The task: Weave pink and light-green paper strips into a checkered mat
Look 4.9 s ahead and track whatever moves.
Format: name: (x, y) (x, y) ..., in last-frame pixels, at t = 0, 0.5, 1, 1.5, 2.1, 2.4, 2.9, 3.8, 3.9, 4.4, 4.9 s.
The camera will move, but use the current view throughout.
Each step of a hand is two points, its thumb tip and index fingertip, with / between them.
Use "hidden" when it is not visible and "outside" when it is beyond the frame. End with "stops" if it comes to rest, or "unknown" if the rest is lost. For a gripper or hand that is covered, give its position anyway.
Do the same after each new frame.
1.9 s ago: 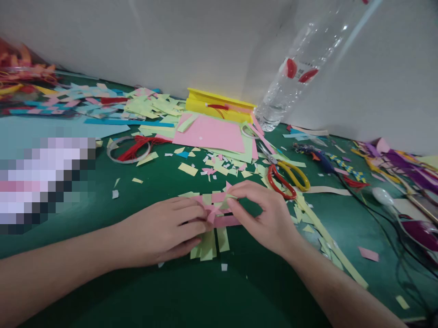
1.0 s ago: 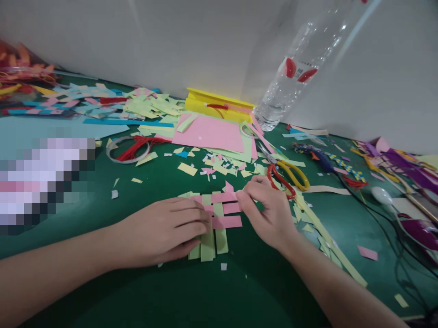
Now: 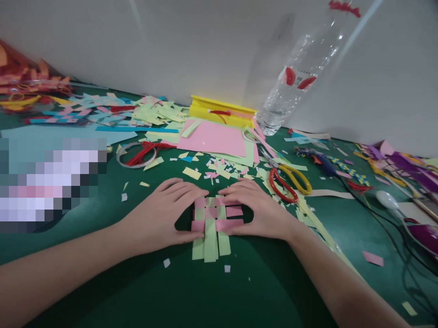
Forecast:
pink and green woven paper mat: (212, 224) (213, 224) (212, 225) (214, 226) (222, 223) (219, 188) (208, 182) (201, 199) (201, 199) (199, 196) (198, 196)
left hand: (204, 230)/(208, 197) (190, 213)/(208, 209) (186, 215)/(199, 209) (195, 211)/(209, 203) (212, 217)/(220, 216) (215, 193)/(207, 201) (209, 182)/(210, 180) (204, 187)/(200, 196) (203, 186)/(199, 195) (201, 184)/(198, 195) (200, 183)/(188, 199)
right hand: (226, 236)/(219, 204) (227, 232)/(220, 204) (224, 217)/(221, 219) (227, 214)/(222, 219) (238, 194)/(232, 199) (260, 180)/(236, 174) (220, 184)/(218, 190) (219, 193)/(214, 198) (218, 193)/(213, 198) (214, 205)/(213, 197) (217, 199)/(217, 201)

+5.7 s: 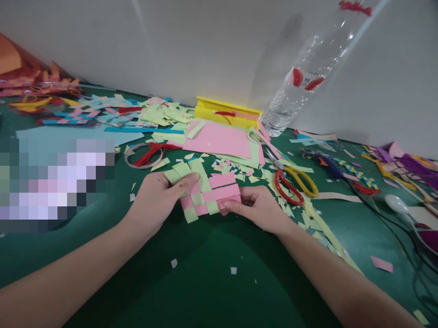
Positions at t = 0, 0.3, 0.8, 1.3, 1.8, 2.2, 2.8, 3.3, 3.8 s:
pink and green woven paper mat: (202, 191) (202, 192) (202, 191) (221, 182) (221, 190) (222, 194) (229, 199) (224, 213) (222, 214)
left hand: (201, 178)/(197, 184) (202, 176)/(197, 187) (201, 178)/(198, 188) (213, 191)/(211, 174) (211, 195)/(216, 195) (214, 196)/(218, 194) (217, 196)/(220, 197) (214, 194)/(216, 191) (212, 193)/(211, 194)
right hand: (224, 206)/(220, 207) (226, 201)/(223, 207) (228, 198)/(223, 184) (234, 189)/(231, 191) (232, 197)/(228, 193) (228, 199)/(222, 199) (243, 178)/(235, 174) (236, 186)/(235, 184) (236, 185)/(234, 185)

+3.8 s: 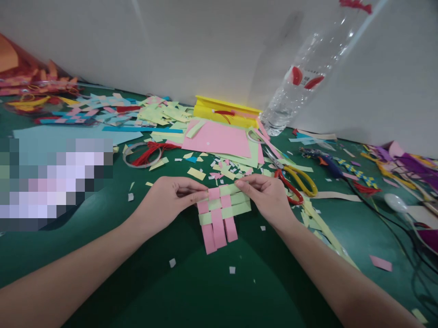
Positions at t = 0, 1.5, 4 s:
pink and green woven paper mat: (220, 214) (218, 198) (214, 202)
left hand: (210, 193)/(210, 194) (209, 194)/(203, 194) (208, 183)/(209, 187)

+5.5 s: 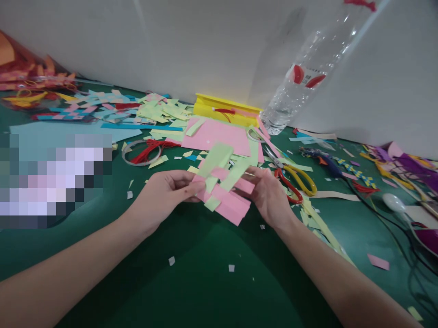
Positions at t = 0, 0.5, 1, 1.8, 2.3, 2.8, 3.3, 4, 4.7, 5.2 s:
pink and green woven paper mat: (224, 182) (205, 165) (216, 169) (214, 170) (213, 170) (214, 173) (214, 174) (214, 175) (203, 188) (207, 197)
left hand: (206, 184)/(206, 186) (195, 171)/(191, 173) (211, 184)/(210, 180) (213, 188)/(210, 193) (212, 189)/(208, 194) (214, 190)/(210, 198) (213, 190)/(209, 198) (216, 194)/(215, 195) (213, 188)/(211, 184) (214, 190)/(214, 190)
right hand: (261, 168)/(238, 170) (221, 215)/(217, 196) (227, 193)/(225, 201) (228, 190)/(225, 211) (235, 185)/(230, 208) (234, 188)/(234, 206) (237, 187)/(232, 194) (235, 186)/(231, 212) (221, 205)/(222, 201) (230, 194)/(223, 197)

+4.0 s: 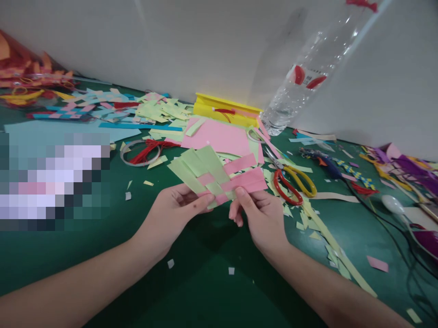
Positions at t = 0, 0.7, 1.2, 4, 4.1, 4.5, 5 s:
pink and green woven paper mat: (214, 177) (203, 190) (207, 198) (199, 195) (199, 195) (198, 193) (201, 200)
left hand: (216, 196)/(215, 196) (213, 190)/(211, 185) (214, 192)/(214, 192) unknown
right hand: (235, 188)/(231, 214) (221, 207)/(222, 203) (231, 196)/(223, 199) (225, 209)/(224, 212) (225, 210)/(225, 214) (227, 208)/(225, 212) (220, 206)/(214, 203)

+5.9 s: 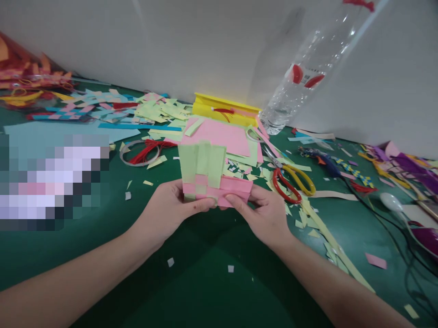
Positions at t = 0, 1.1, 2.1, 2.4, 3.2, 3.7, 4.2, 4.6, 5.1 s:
pink and green woven paper mat: (211, 177) (210, 176) (206, 176) (203, 177) (210, 182) (204, 198) (202, 198) (201, 199) (211, 194)
left hand: (218, 200)/(215, 191) (215, 197)/(213, 189) (212, 191)/(212, 179) (213, 190)/(211, 179) (214, 195)/(214, 193) (209, 187)/(203, 199) (205, 184)/(198, 202) (207, 185)/(195, 204) (212, 191)/(210, 187)
right hand: (226, 196)/(223, 192) (229, 194)/(227, 200) (224, 200)/(219, 197) (222, 202)/(215, 197) (230, 193)/(225, 185) (224, 199)/(218, 200) (222, 201)/(222, 208) (221, 204)/(221, 208) (223, 203)/(221, 204)

